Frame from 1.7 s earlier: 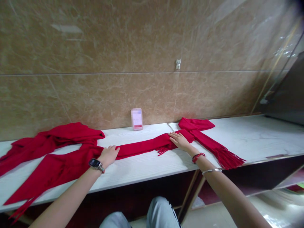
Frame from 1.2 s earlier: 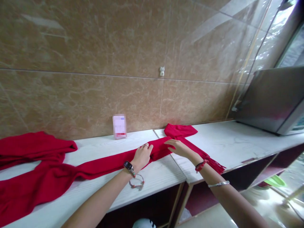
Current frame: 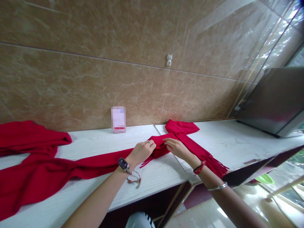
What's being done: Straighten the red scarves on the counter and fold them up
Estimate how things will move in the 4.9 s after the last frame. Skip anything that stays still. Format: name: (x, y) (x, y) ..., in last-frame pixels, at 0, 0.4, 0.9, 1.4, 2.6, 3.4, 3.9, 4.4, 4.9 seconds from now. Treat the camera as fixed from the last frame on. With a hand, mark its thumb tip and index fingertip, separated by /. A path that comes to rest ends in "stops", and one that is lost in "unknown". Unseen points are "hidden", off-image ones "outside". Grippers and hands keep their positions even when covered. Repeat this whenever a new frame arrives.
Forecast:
long red fringed scarf: (100, 164) (100, 163) (100, 164) (100, 163) (100, 162) (103, 161) (104, 160) (98, 163) (116, 156)
left hand: (150, 148)/(153, 148) (147, 147)/(152, 144) (148, 149)/(151, 149) (146, 148)/(150, 148) (139, 151)/(151, 146) (150, 153)/(150, 145) (149, 155)/(151, 146) (139, 148)/(139, 141) (111, 165)/(116, 153)
right hand: (166, 146)/(162, 146) (167, 149)/(162, 144) (170, 152)/(162, 146) (169, 149)/(163, 146) (172, 148)/(164, 143) (168, 143)/(164, 140) (169, 141)/(165, 139) (142, 136)/(141, 131) (127, 147)/(124, 144)

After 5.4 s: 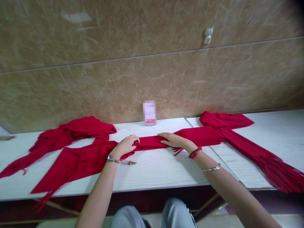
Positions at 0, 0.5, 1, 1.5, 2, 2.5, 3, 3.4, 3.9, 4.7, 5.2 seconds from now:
long red fringed scarf: (146, 143) (147, 143) (139, 146) (140, 148) (139, 148) (140, 150) (143, 148) (136, 151) stops
left hand: (135, 145)/(139, 145) (136, 149)/(139, 144) (121, 152)/(122, 140) (90, 154)/(90, 142) (89, 151)/(95, 149) (81, 158)/(88, 154) (69, 158)/(69, 149) (61, 165)/(69, 149) (34, 166)/(37, 149) (42, 165)/(55, 158) (32, 184)/(44, 176)
right hand: (160, 142)/(157, 135) (164, 143)/(160, 135) (156, 150)/(149, 148) (155, 152)/(148, 150) (158, 148)/(148, 148) (159, 150)/(148, 150) (159, 149)/(150, 149) (140, 153)/(134, 146) (137, 149)/(135, 149) (139, 150)/(132, 149) (142, 152)/(133, 151)

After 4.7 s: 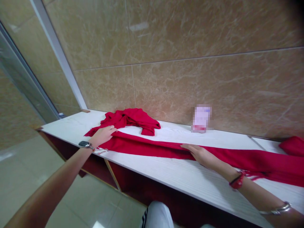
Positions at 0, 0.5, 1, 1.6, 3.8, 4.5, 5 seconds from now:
left hand: (111, 134)/(118, 132) (104, 145)/(109, 142) (109, 145)/(119, 138) (121, 150)/(136, 145) (170, 148)/(174, 142) (195, 155)/(198, 149) (222, 164)/(226, 156)
right hand: (190, 151)/(180, 147) (193, 154)/(182, 150) (193, 158)/(182, 154) (196, 159)/(185, 156) (245, 154)/(237, 146) (292, 163)/(273, 156) (246, 150)/(236, 144)

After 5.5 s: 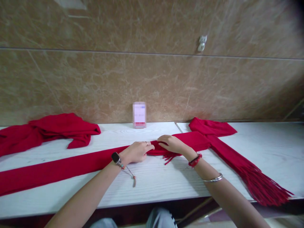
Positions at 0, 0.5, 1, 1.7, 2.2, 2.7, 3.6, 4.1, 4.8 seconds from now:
left hand: (146, 153)/(154, 151) (147, 151)/(146, 151) (144, 148)/(146, 149) (148, 149)/(150, 152) (151, 153)/(152, 152) unknown
right hand: (159, 144)/(156, 143) (161, 154)/(156, 148) (169, 148)/(161, 146) (167, 146)/(165, 147) (167, 147)/(161, 145) (175, 144)/(167, 143) (164, 150)/(158, 147) (165, 154)/(158, 152) (137, 160)/(133, 151)

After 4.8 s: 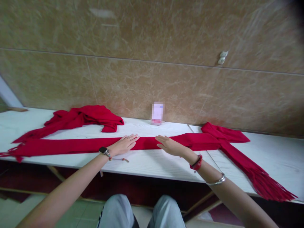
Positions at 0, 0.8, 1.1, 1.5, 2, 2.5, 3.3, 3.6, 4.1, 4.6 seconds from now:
long red fringed scarf: (145, 143) (145, 142) (144, 143) (142, 143) (144, 143) (148, 138) (191, 130) (172, 139) (173, 138) (168, 136)
left hand: (135, 145)/(139, 140) (129, 145)/(134, 140) (129, 145)/(134, 140) (129, 145)/(134, 140) (146, 138)/(146, 138) (151, 133)/(149, 134) (205, 114)/(203, 113) (204, 141)/(200, 129) (178, 137)/(179, 128) (165, 131)/(173, 127)
right hand: (157, 146)/(153, 140) (189, 142)/(184, 140) unknown

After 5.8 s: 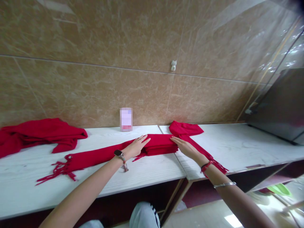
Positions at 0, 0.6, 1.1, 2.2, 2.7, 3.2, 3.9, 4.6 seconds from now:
left hand: (138, 146)/(151, 138) (141, 152)/(153, 143) (141, 142)/(155, 139) (157, 137)/(159, 134) (157, 142)/(157, 137) (142, 140)/(141, 134) (114, 156)/(117, 148) (106, 155)/(109, 148)
right hand: (179, 143)/(171, 137) (179, 144)/(170, 139) (178, 145)/(168, 139) (167, 132)/(164, 130) (169, 141)/(166, 140) (158, 134)/(156, 129) (146, 141)/(144, 136) (123, 155)/(119, 149)

